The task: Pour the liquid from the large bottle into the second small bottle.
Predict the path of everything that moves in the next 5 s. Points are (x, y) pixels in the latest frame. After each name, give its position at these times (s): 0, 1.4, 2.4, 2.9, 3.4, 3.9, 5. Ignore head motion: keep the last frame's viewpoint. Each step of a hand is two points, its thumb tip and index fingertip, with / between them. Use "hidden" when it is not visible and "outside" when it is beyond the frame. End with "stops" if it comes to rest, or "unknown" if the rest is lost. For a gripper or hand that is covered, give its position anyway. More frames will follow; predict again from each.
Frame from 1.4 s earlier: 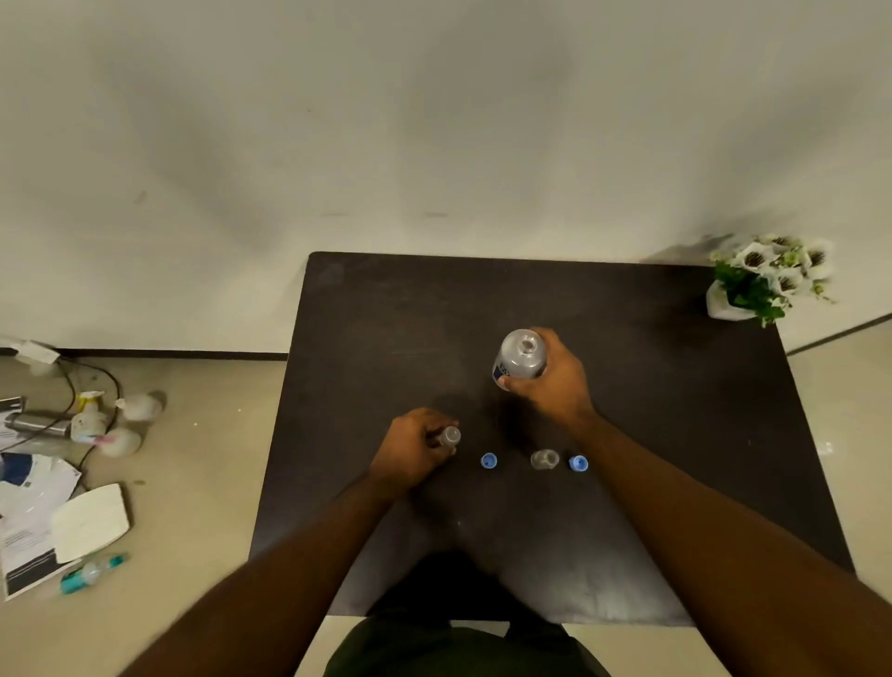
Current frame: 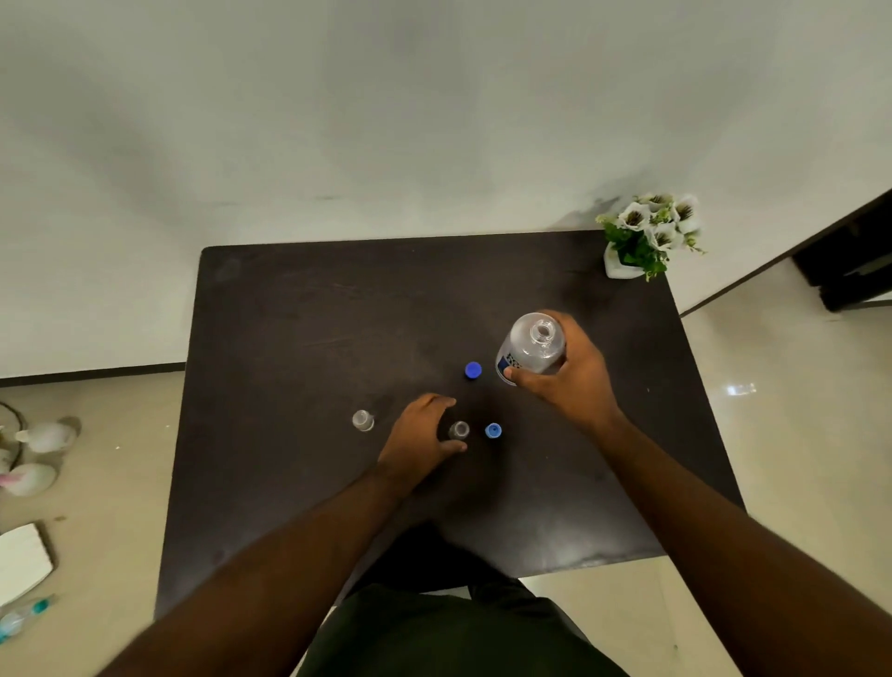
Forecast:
small clear bottle: (459, 430) outside hidden hidden hidden hidden outside
left hand: (464, 448)/(453, 401) outside unknown

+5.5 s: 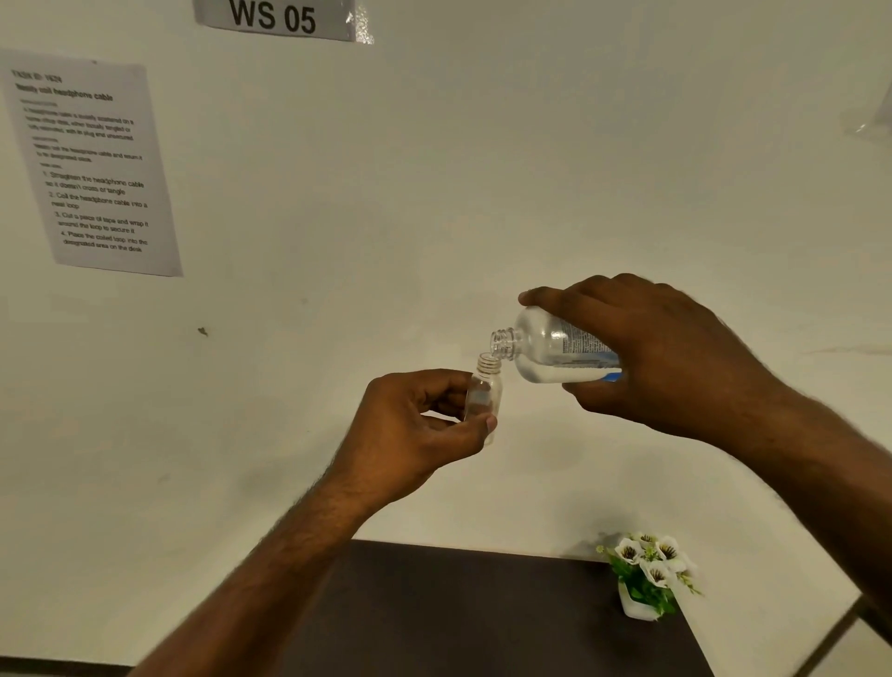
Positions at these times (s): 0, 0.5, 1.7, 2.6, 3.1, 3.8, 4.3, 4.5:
right hand: (577, 389)/(534, 296) (573, 391)/(528, 296) (570, 388)/(522, 295) stops

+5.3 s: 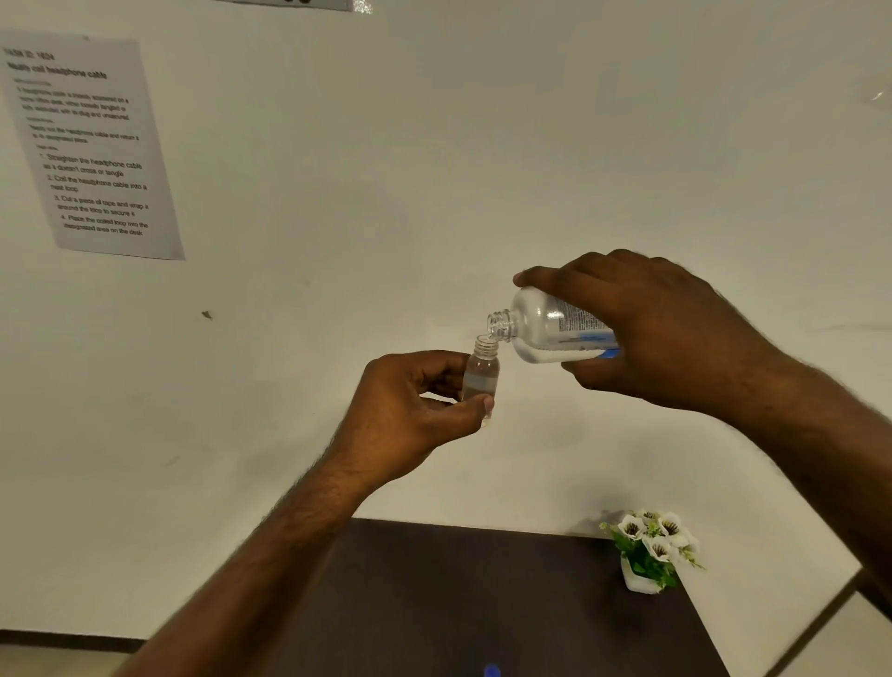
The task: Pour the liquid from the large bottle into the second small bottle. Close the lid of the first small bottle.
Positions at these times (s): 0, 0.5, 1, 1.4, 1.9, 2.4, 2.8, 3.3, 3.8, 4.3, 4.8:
large clear bottle with blue label: (563, 327) (552, 388) (551, 577) (506, 611) (464, 626) (465, 632) stops
small clear bottle: hidden outside outside outside outside outside outside outside outside (386, 651) (467, 477)
small clear bottle: (481, 378) (484, 410) (481, 611) outside outside stops
small light blue cap: hidden outside outside outside outside outside outside outside outside outside (516, 447)
left hand: (486, 399)/(484, 365) (488, 433)/(488, 403) (488, 637)/(486, 601) outside outside outside outside outside outside (391, 676)/(390, 649) (480, 495)/(471, 470)
right hand: (574, 368)/(529, 276) (541, 436)/(537, 340) (532, 605)/(547, 534) (499, 643)/(509, 580) (457, 657)/(461, 598) (464, 667)/(474, 595) outside/(509, 654) outside outside outside (516, 461)/(509, 436)

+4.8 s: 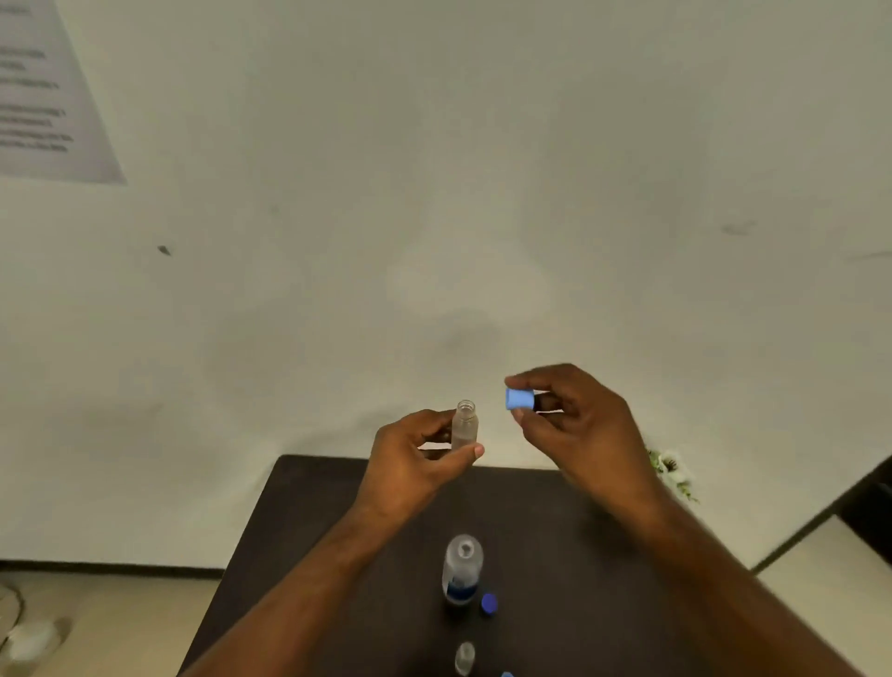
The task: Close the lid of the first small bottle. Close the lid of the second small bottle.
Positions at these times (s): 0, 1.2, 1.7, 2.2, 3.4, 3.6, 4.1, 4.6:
small clear bottle: (464, 429) (532, 356) (528, 355) (503, 372) (386, 662) stops
small light blue cap: (520, 399) (552, 318) (538, 315) (509, 337) (388, 649) stops
left hand: (479, 448)/(468, 421) (553, 375)/(545, 352) (550, 376)/(539, 351) (525, 398)/(511, 373) outside/(392, 654) outside/(400, 625) outside/(467, 607) outside/(465, 639)
right hand: (519, 414)/(512, 386) (545, 314)/(545, 307) (530, 313)/(534, 305) (499, 334)/(503, 320) (497, 671)/(507, 641) (492, 669)/(504, 638) (510, 676)/(520, 643) outside/(502, 650)

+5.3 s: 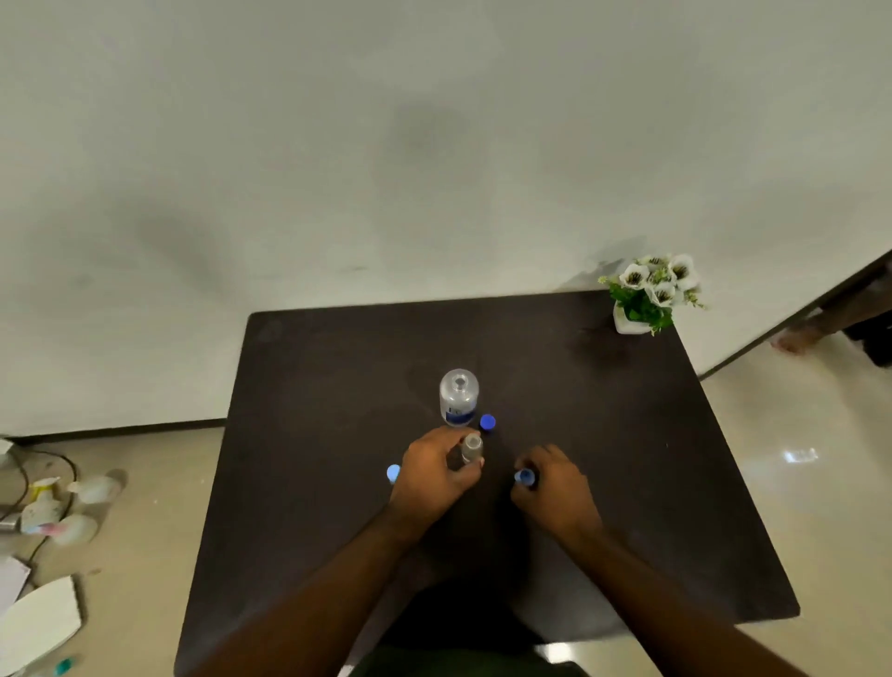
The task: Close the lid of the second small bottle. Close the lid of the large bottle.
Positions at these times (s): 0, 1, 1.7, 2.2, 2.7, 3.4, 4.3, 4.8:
small clear bottle: (471, 448) (490, 39) outside (475, 14) (479, 18) (509, 313) (490, 470) (489, 470)
small light blue cap: (525, 477) outside outside outside outside (521, 271) (493, 464) (491, 463)
left hand: (479, 460)/(478, 438) (511, 65)/(502, 3) (495, 20)/outside (498, 33)/outside (500, 44)/outside (495, 324)/(472, 254) (422, 431)/(414, 396) (435, 419)/(422, 372)
right hand: (517, 489)/(517, 475) outside outside outside outside (509, 310)/(510, 270) (489, 473)/(482, 462) (493, 427)/(497, 412)

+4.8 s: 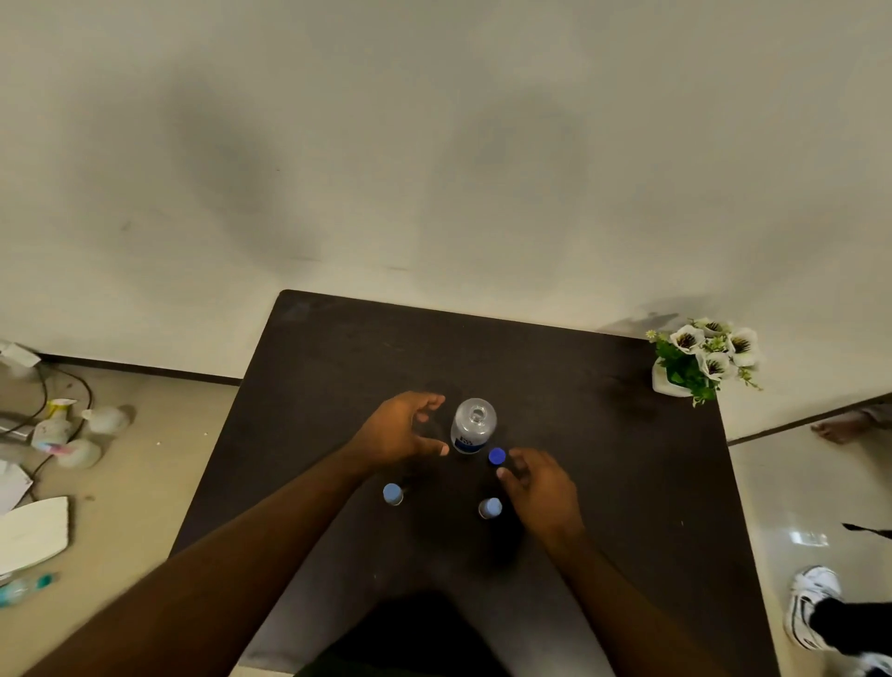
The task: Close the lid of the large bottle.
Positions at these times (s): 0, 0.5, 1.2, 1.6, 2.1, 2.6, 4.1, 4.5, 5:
large clear bottle with blue label: (472, 427) (473, 424) (470, 405) (478, 342) (509, 271) (579, 212) (534, 278) (481, 377) (464, 422)
dark blue cap: (496, 455) (502, 456) (546, 423) (503, 285) (559, 146) outside (581, 145) (489, 323) (474, 401)
left hand: (445, 450)/(441, 396) (463, 455)/(460, 387) (483, 429)/(483, 383) (506, 366)/(493, 307) (564, 278)/(536, 199) (700, 164)/(648, 22) (608, 280)/(577, 188) (511, 408)/(502, 338) (426, 436)/(398, 370)
right hand: (502, 469)/(509, 453) (495, 462)/(500, 450) (539, 436)/(548, 420) (500, 303)/(510, 275) (518, 173)/(565, 127) outside (522, 330)/(575, 203) (467, 415)/(487, 340) (452, 446)/(471, 399)

